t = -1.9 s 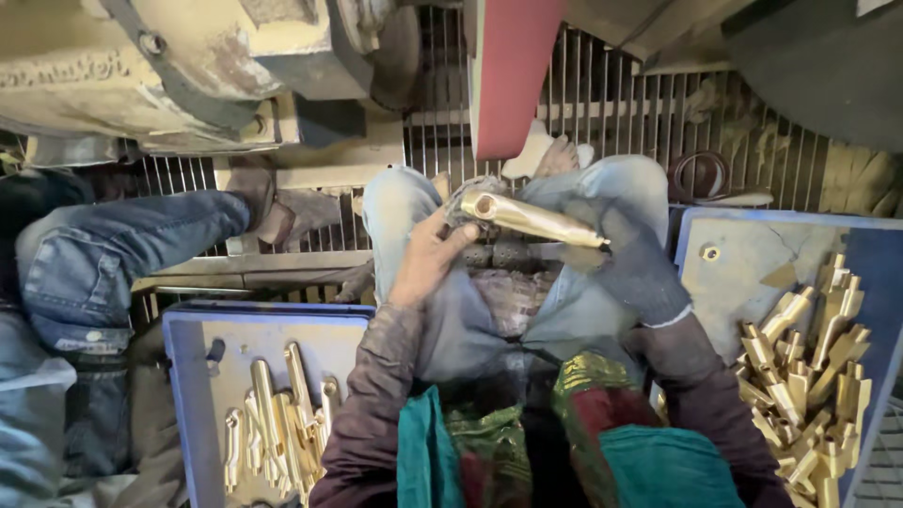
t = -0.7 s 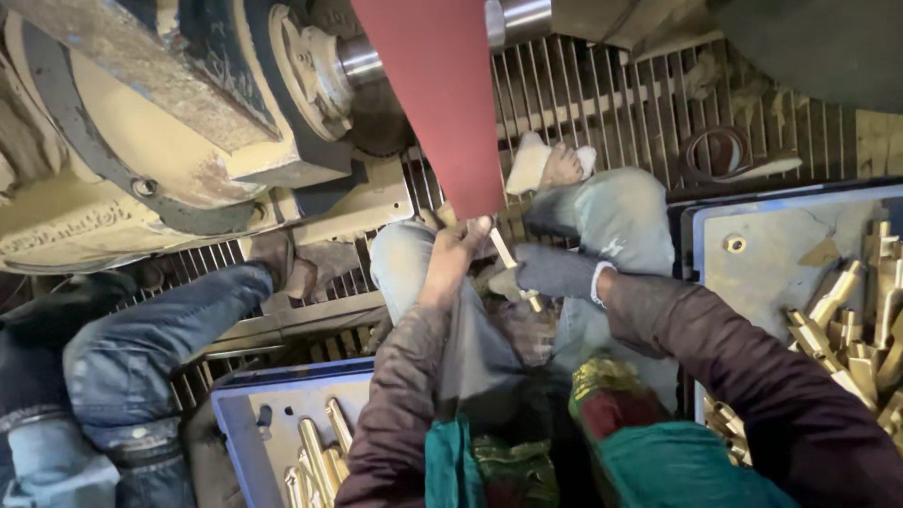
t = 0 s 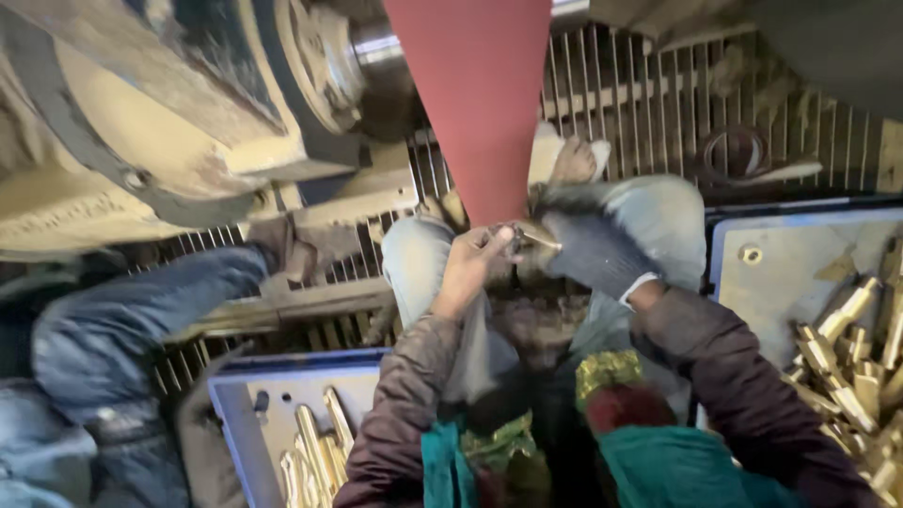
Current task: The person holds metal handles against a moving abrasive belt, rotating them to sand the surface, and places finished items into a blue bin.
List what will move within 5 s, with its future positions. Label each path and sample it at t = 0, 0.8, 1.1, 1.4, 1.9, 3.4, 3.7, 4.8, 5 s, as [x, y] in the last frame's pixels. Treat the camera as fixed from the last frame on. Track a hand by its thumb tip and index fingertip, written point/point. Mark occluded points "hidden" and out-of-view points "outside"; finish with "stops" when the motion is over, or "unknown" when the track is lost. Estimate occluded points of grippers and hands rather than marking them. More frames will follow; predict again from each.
brass lever handle: [533, 236] [534, 204] [530, 244] [426, 319] [305, 459] hidden hidden hidden hidden
brass lever handle: hidden hidden hidden hidden hidden [743, 277] [565, 280] [475, 206] [476, 230]
small grey rag: [505, 240] [514, 232] [517, 265] [405, 316] hidden [565, 281] [474, 283] [434, 178] [426, 225]
left hand: [507, 225]/[516, 234] [522, 212]/[535, 202] [521, 262]/[530, 241] [384, 314]/[400, 288] [314, 456]/[311, 446] [566, 298]/[561, 267] [487, 280]/[492, 261] [446, 177]/[456, 177] [436, 241]/[437, 216]
right hand: [546, 259]/[553, 238] [575, 222]/[565, 192] [575, 260]/[563, 232] [471, 375]/[443, 316] [587, 240]/[591, 205] [813, 266]/[802, 231] [614, 286]/[619, 230] [512, 240]/[521, 201] [520, 256]/[528, 209]

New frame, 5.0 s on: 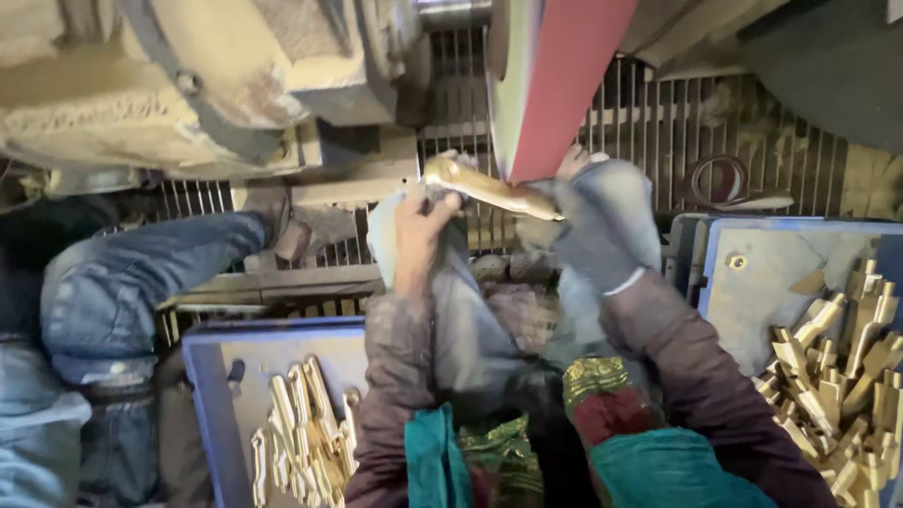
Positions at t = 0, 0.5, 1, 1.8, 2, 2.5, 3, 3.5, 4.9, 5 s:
brass lever handle: [494, 190] [528, 189] [503, 184] [521, 248] [512, 240] [475, 204] [484, 199] [483, 271] [508, 256] [517, 252]
small grey rag: [443, 183] [445, 200] [454, 195] [432, 263] [430, 267] [422, 237] [433, 225] [406, 307] [414, 251] [423, 242]
left hand: [453, 198]/[453, 178] [460, 206]/[459, 187] [463, 187]/[468, 178] [452, 275]/[443, 238] [453, 273]/[445, 243] [443, 226]/[442, 229] [449, 213]/[446, 215] [429, 313]/[415, 276] [441, 273]/[420, 215] [448, 269]/[426, 211]
right hand: [536, 217]/[548, 172] [578, 184]/[575, 163] [587, 184]/[581, 150] [571, 253]/[564, 209] [567, 238]/[554, 201] [523, 182]/[532, 147] [520, 184]/[531, 150] [556, 229]/[568, 190] [556, 274]/[544, 229] [561, 271]/[556, 227]

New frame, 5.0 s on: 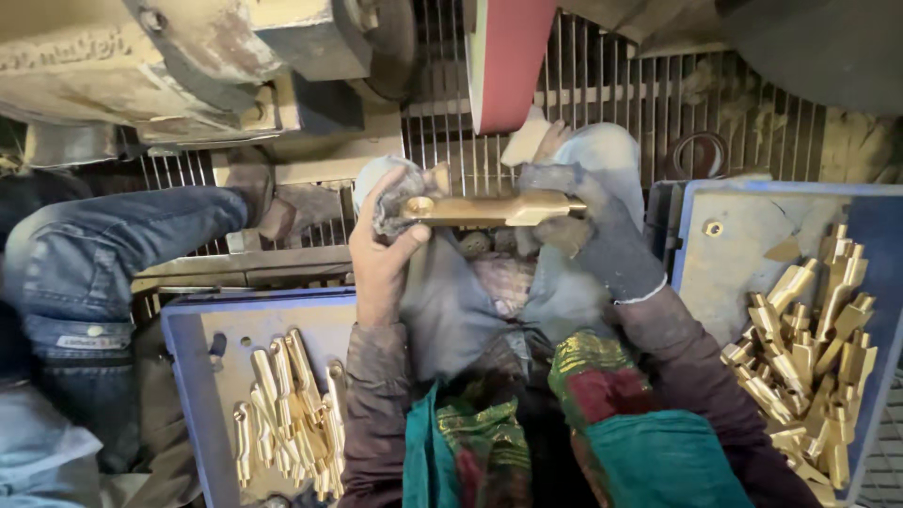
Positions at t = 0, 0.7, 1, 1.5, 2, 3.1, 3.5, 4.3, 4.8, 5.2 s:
brass lever handle: [494, 209] [520, 197] [532, 194] [546, 186] [545, 188] [545, 143] [547, 151] [535, 142] [520, 138] [534, 191]
small grey rag: [401, 200] [421, 192] [440, 202] [463, 195] [459, 191] [474, 160] [469, 169] [459, 163] [441, 161] [433, 192]
left hand: [425, 226]/[403, 171] [418, 212]/[433, 170] [457, 217]/[461, 197] [474, 216]/[468, 175] [471, 211]/[468, 177] [490, 155]/[496, 154] [482, 175]/[485, 166] [474, 160]/[480, 166] [461, 150]/[466, 153] [450, 218]/[448, 170]
right hand: [537, 227]/[532, 183] [559, 209]/[564, 172] [570, 201]/[576, 165] [584, 198]/[593, 156] [577, 203]/[585, 165] [581, 140]/[581, 120] [581, 148]/[593, 120] [561, 126]/[572, 119] [552, 136]/[568, 115] [627, 159]/[589, 157]

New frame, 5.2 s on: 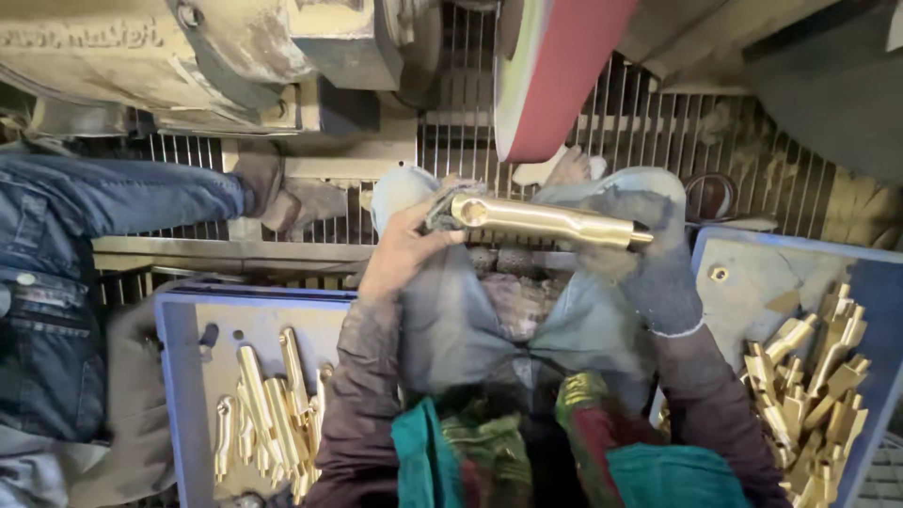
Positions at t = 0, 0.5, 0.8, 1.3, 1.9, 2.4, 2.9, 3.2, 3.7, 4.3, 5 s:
brass lever handle: [550, 222] [558, 204] [553, 172] [546, 227] [515, 219] [513, 228] [524, 235] [527, 229] [535, 217] [546, 199] [507, 221]
small grey rag: [449, 210] [461, 198] [476, 180] [465, 193] [494, 199] [493, 202] [493, 202] [489, 203] [501, 212] [521, 207] [489, 227]
left hand: [463, 238]/[465, 190] [477, 218]/[478, 182] [491, 167]/[495, 170] [472, 206]/[489, 180] [505, 215]/[507, 194] [502, 207]/[506, 202] [500, 202]/[505, 205] [501, 201]/[507, 209] [512, 201]/[517, 203] [521, 188]/[534, 185] [499, 216]/[510, 206]
right hand: [648, 203]/[609, 194] [598, 215]/[616, 188] [578, 171]/[585, 147] [571, 268]/[593, 250] [499, 256]/[498, 225] [492, 260]/[485, 250] [508, 261]/[516, 257] [524, 246]/[527, 248] [539, 237]/[554, 225] [566, 220]/[570, 202] [524, 268]/[532, 205]

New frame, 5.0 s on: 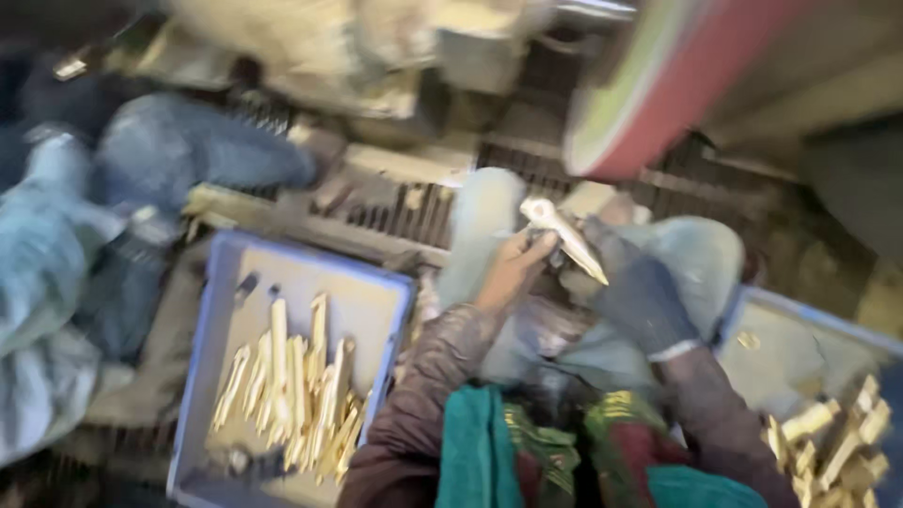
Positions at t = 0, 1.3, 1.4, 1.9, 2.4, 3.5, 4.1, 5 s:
brass lever handle: hidden hidden hidden [789, 422] [787, 299] [551, 179] [565, 204] [565, 196]
small grey rag: [543, 240] [458, 199] [488, 200] [458, 191] [548, 239] [523, 148] [514, 181] [507, 184]
left hand: [557, 231]/[567, 225] [467, 202]/[468, 192] [484, 198]/[484, 193] [452, 187]/[463, 180] [552, 247]/[562, 236] [538, 147]/[539, 156] [525, 201]/[533, 159] [524, 180]/[526, 177]
right hand: [572, 282]/[593, 226] [724, 414]/[760, 410] [753, 435]/[802, 434] [745, 409]/[775, 418] [786, 310]/[829, 300] [570, 215]/[590, 192] [587, 235]/[611, 201] [612, 199]/[626, 184]

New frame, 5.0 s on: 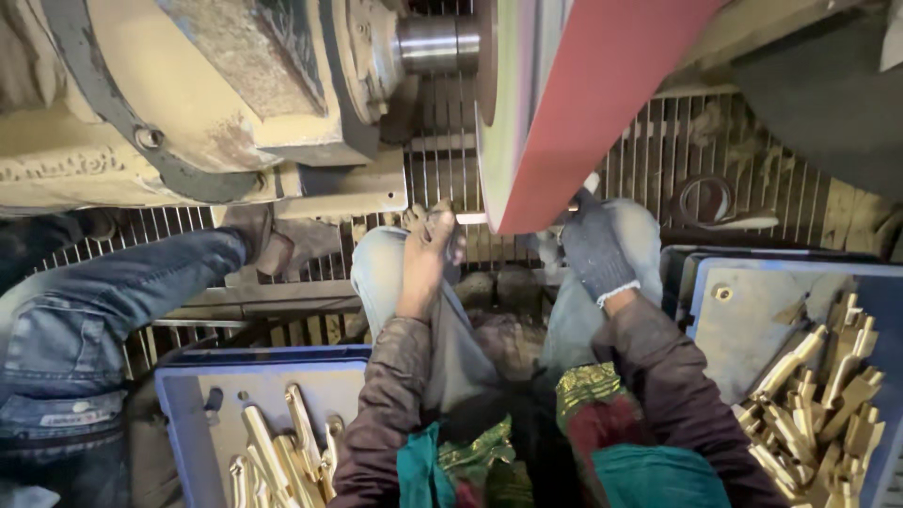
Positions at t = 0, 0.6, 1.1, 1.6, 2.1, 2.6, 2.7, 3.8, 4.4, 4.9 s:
brass lever handle: [497, 217] [543, 271] [572, 225] [566, 222] [558, 212] [549, 211] [553, 216] [525, 224] [523, 290] [542, 242]
small grey rag: [435, 220] [445, 278] [487, 237] [485, 235] [480, 228] [470, 228] [471, 232] [448, 237] [428, 284] [457, 236]
left hand: [449, 214]/[453, 203] [465, 306]/[458, 253] [502, 242]/[507, 220] [503, 231]/[511, 216] [497, 218]/[504, 217] [485, 226]/[493, 225] [481, 233]/[488, 226] [461, 239]/[466, 230] [446, 314]/[443, 257] [466, 238]/[472, 215]
right hand: [545, 210]/[555, 187] [579, 284]/[603, 237] [606, 233]/[620, 203] [604, 229]/[619, 208] [590, 206]/[594, 189] [597, 210]/[600, 179] [589, 220]/[595, 200] [554, 212]/[569, 187] [564, 316]/[567, 281] [571, 270]/[593, 226]

